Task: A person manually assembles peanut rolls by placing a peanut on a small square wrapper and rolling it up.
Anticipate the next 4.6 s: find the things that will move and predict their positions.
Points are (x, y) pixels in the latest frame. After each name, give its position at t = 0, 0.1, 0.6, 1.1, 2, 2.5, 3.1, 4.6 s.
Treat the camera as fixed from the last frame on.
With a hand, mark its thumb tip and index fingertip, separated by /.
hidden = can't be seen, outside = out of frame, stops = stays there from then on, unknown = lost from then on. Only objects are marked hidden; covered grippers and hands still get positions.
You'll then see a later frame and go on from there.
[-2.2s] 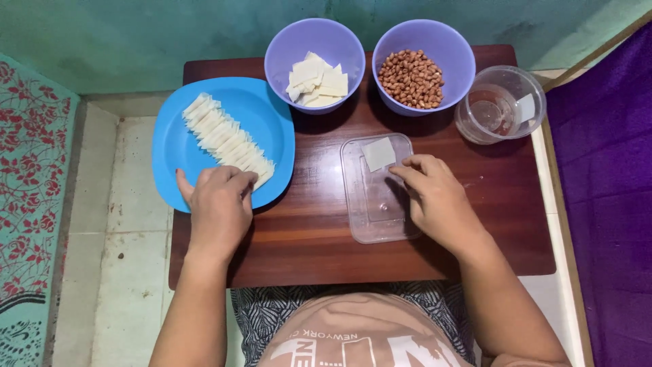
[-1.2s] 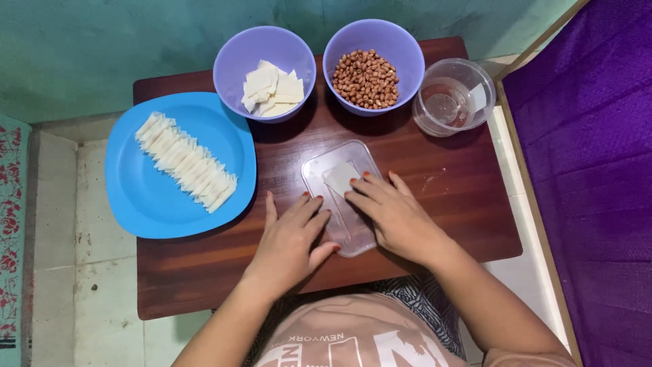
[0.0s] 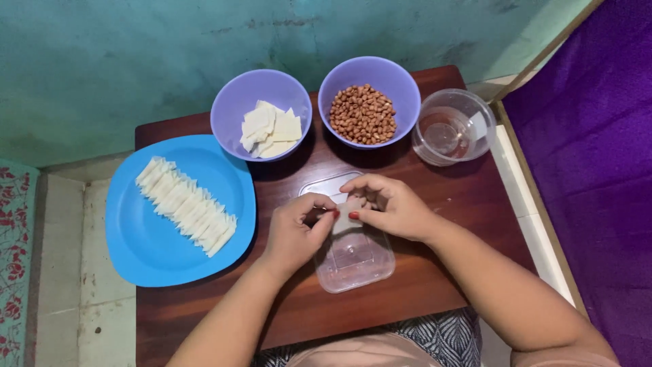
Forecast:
small square white wrapper: (347, 215) (350, 223) (347, 243) (347, 237) (347, 233) (347, 234) (347, 235) (344, 227)
left hand: (335, 214)/(336, 208) (335, 222)/(334, 214) (322, 220)/(326, 218) (324, 232)/(330, 226) (327, 233)/(330, 223) (329, 234)/(331, 223) (331, 240)/(334, 228) (345, 245)/(344, 242)
right hand: (353, 216)/(344, 188) (354, 218)/(345, 193) (350, 236)/(338, 223) (363, 205)/(343, 203) (367, 98)/(356, 95) (362, 105)/(355, 98) (392, 112)/(385, 107) (354, 247)/(352, 243)

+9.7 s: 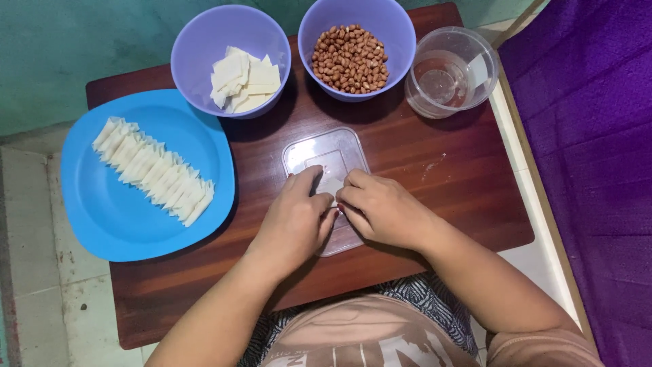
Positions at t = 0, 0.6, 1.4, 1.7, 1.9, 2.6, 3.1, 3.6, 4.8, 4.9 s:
small square white wrapper: (330, 190) (335, 192) (338, 194) (338, 195) (338, 195) (338, 200) (336, 194) stops
right hand: (344, 205)/(349, 208) (358, 194)/(343, 193) (363, 194)/(347, 196) (362, 194)/(347, 195) (361, 194)/(348, 196) (348, 208)/(348, 204) (345, 207)/(348, 202) (345, 204)/(345, 201) stops

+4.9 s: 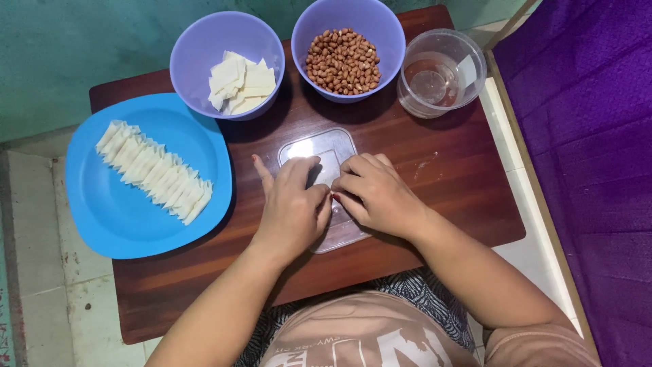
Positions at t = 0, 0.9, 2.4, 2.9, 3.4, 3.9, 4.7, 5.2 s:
small square white wrapper: (328, 186) (330, 187) (346, 216) (347, 230) (313, 260) (301, 263) (90, 142) (99, 137)
left hand: (327, 195)/(325, 191) (328, 193)/(324, 189) (339, 223)/(344, 224) (337, 245)/(344, 229) (308, 270)/(305, 262) (296, 274)/(295, 266) (100, 146)/(98, 142) (105, 142)/(104, 143)
right hand: (337, 196)/(343, 192) (338, 191)/(337, 189) (339, 228)/(337, 216) (335, 236)/(337, 226) (323, 256)/(317, 245) (318, 255)/(313, 247) (360, 214)/(356, 201) (353, 217)/(351, 208)

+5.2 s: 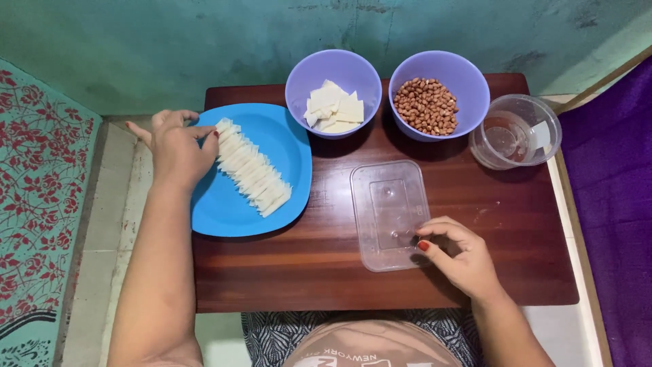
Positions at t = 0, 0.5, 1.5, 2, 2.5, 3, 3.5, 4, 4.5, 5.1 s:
small square white wrapper: hidden hidden hidden (357, 89) (336, 96) (349, 109) (392, 177) (395, 183) (403, 177) (386, 180)
left hand: (214, 131)/(212, 131) (206, 131)/(205, 128) (332, 123)/(353, 111) (340, 91)/(344, 88) (328, 103)/(335, 93) (328, 112)/(330, 103) (381, 189)/(374, 176) (384, 193)/(380, 182) (379, 196)/(375, 195) (383, 189)/(379, 184)
right hand: (417, 244)/(416, 234) (420, 249)/(416, 236) (420, 256)/(418, 245) (418, 255)/(416, 245) (418, 252)/(416, 243) (418, 243)/(414, 234) (396, 174)/(397, 160) (393, 180)/(395, 174) (405, 177)/(407, 175) (393, 191)/(395, 180)

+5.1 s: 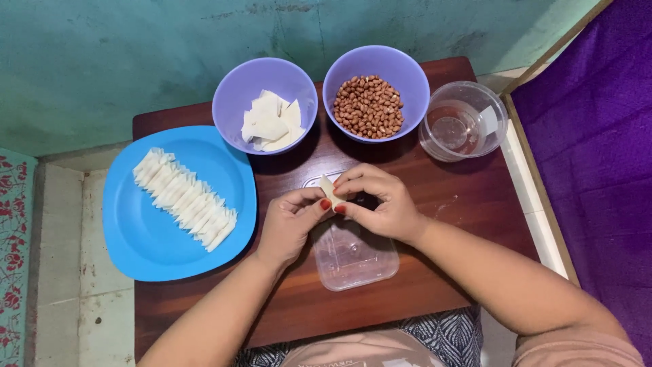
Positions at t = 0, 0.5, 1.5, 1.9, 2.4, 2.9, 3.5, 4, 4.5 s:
left hand: (332, 201)/(329, 195) (333, 201)/(326, 195) (332, 201)/(325, 192) (341, 214)/(330, 196) (339, 212)/(334, 197) (337, 212)/(333, 197) (336, 211)/(332, 196) (346, 215)/(333, 195) (331, 200)/(331, 197)
right hand: (336, 205)/(337, 193) (335, 217)/(332, 197) (339, 215)/(334, 194) (340, 213)/(339, 199) (343, 206)/(340, 204) (346, 212)/(343, 209) (345, 215)/(341, 207) (343, 208)/(343, 206) (350, 203)/(350, 203)

